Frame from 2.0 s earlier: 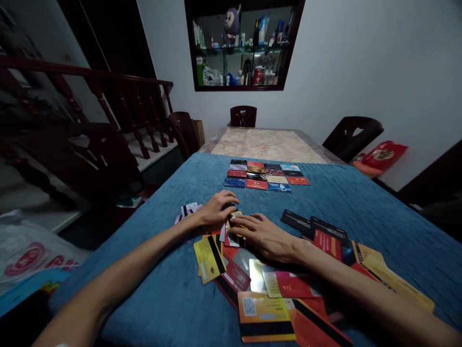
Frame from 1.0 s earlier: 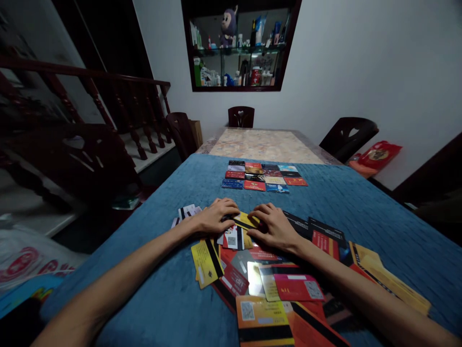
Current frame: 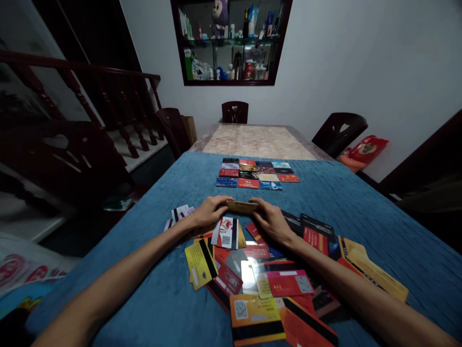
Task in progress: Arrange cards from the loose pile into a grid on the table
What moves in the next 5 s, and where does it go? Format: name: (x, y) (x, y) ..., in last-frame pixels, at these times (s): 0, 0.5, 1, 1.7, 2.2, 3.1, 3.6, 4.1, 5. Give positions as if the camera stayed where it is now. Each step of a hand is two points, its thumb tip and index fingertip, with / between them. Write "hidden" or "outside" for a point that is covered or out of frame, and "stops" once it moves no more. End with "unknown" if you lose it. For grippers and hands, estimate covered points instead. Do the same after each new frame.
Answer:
yellow card: (242, 206) (243, 206) (241, 206) (242, 204) (268, 190) (295, 183) stops
left hand: (227, 208)/(235, 202) (226, 209)/(237, 194) (227, 214)/(237, 197) (229, 211)/(237, 194) (256, 199)/(262, 183) (287, 188)/(285, 183) (287, 188)/(284, 186) (288, 188)/(286, 187) (304, 225)/(312, 227)
right hand: (254, 212)/(247, 203) (255, 211)/(247, 200) (254, 212)/(247, 201) (252, 215)/(245, 196) (277, 199)/(270, 183) (301, 189)/(298, 181) (300, 190)/(297, 184) (300, 189)/(296, 186) (299, 186)/(295, 181)

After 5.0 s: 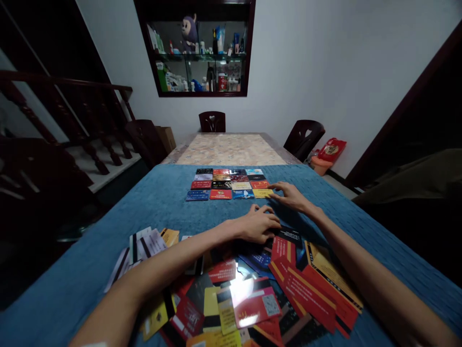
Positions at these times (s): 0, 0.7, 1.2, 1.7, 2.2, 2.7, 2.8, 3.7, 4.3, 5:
black card with white text: (289, 235) (266, 227) (259, 230) (258, 231) (256, 225) (255, 224) (255, 225) (257, 222) (254, 207) (226, 178)
left hand: (273, 236)/(280, 237) (251, 234)/(254, 233) (248, 237)/(251, 231) (245, 236)/(244, 235) (239, 221)/(248, 225) (239, 224)/(249, 220) (240, 224)/(250, 221) (242, 221)/(252, 218) (240, 212)/(250, 197) (213, 184)/(220, 169)
right hand: (269, 194)/(266, 189) (271, 232)/(265, 224) (267, 236)/(261, 229) (264, 243)/(259, 230) (270, 231)/(262, 225) (269, 229)/(257, 215) (270, 229)/(257, 215) (268, 229)/(261, 210) (265, 216)/(257, 195) (234, 184)/(227, 168)

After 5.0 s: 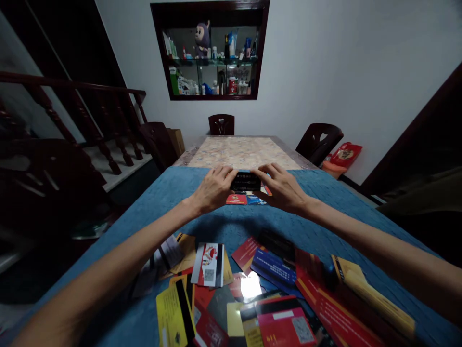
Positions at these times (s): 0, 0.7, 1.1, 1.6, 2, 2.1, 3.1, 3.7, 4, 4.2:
black card with white text: (246, 182) (222, 167) (219, 171) (219, 172) stops
red card: hidden hidden hidden hidden hidden hidden (315, 268) (292, 270) (269, 262) (261, 260)
tan and orange card: hidden hidden hidden hidden hidden hidden hidden (335, 264) (331, 272) (312, 258)
pile of assorted cards: (244, 294) (244, 294) (244, 294) (244, 294) (244, 294) (244, 294) (244, 294) (251, 303) stops
left hand: (232, 188)/(239, 173) (213, 173)/(218, 165) (211, 174)/(216, 169) (210, 176)/(216, 173) (211, 176)/(216, 175) (211, 177)/(216, 174) (172, 240)/(170, 217) (213, 267)/(214, 238) (240, 282)/(242, 244) (244, 289)/(251, 250)
right hand: (255, 189)/(247, 172) (231, 172)/(225, 165) (228, 173)/(223, 169) (227, 175)/(222, 173) (227, 176)/(222, 174) (227, 176)/(222, 174) (245, 241)/(234, 222) (301, 292)/(287, 257) (281, 275)/(267, 252) (270, 267)/(258, 243)

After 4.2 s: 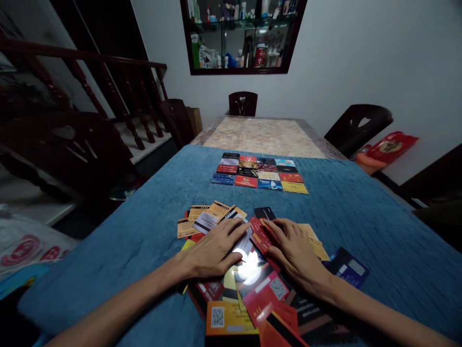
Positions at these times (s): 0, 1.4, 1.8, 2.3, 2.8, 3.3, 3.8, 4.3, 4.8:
red card: (261, 235) (266, 242) (260, 250) (235, 242) (231, 232) (243, 231) (236, 239) (232, 245) (229, 231)
tan and orange card: (313, 241) (302, 253) stops
left hand: (242, 256)/(253, 226) (220, 255)/(234, 238) (224, 258)/(231, 242) (226, 241)/(232, 242) (222, 228)/(229, 228) (226, 248)/(234, 234) (219, 231)/(227, 224) (223, 232)/(229, 231) (218, 223)/(221, 223)
right hand: (269, 244)/(261, 222) (267, 264)/(261, 246) (257, 273)/(254, 262) (236, 243)/(230, 240) (242, 236)/(237, 231) (257, 227)/(253, 228) (252, 230)/(245, 229) (244, 234)/(240, 233) (238, 240)/(240, 217)

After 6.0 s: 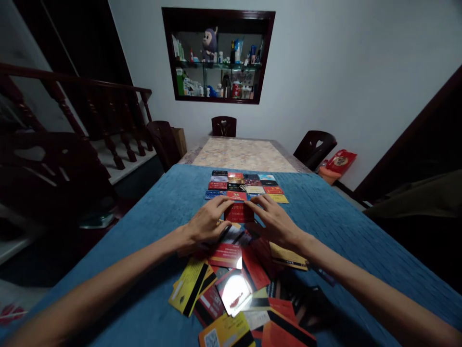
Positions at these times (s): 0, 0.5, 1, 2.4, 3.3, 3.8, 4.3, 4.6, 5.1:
red card: (239, 212) (240, 185) (238, 176) stops
left hand: (229, 221)/(238, 204) (233, 192)/(238, 186) (232, 181)/(236, 177) (232, 176)/(235, 176) (229, 179)/(235, 179) (234, 201)/(241, 200) (247, 227)/(259, 224) (246, 233)/(261, 230) (245, 235)/(257, 230)
right hand: (248, 220)/(240, 205) (248, 190)/(244, 187) (243, 180)/(241, 177) (243, 176)/(240, 177) (247, 180)/(243, 178) (257, 199)/(253, 198) (265, 225)/(261, 223) (261, 235)/(258, 231) (262, 237)/(254, 230)

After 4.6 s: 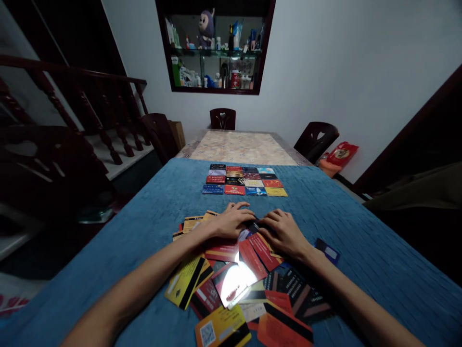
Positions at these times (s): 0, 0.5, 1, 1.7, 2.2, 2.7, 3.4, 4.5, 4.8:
tan and orange card: (275, 251) (275, 251) (275, 251) (275, 251) (283, 241) (284, 233) (277, 229) (267, 217) (265, 218)
left hand: (243, 227)/(259, 223) (243, 229)/(254, 224) (242, 232)/(249, 227) (255, 245)/(263, 239) (255, 246)/(262, 240) (258, 247)/(267, 236) (265, 227)/(269, 224) (249, 215)/(253, 215) (248, 215)/(252, 215)
right hand: (258, 229)/(256, 225) (259, 230)/(251, 224) (261, 232)/(253, 225) (268, 223)/(263, 222) (290, 257)/(278, 234) (286, 245)/(275, 226) (280, 237)/(265, 230) (274, 225)/(268, 208) (272, 226)/(268, 208)

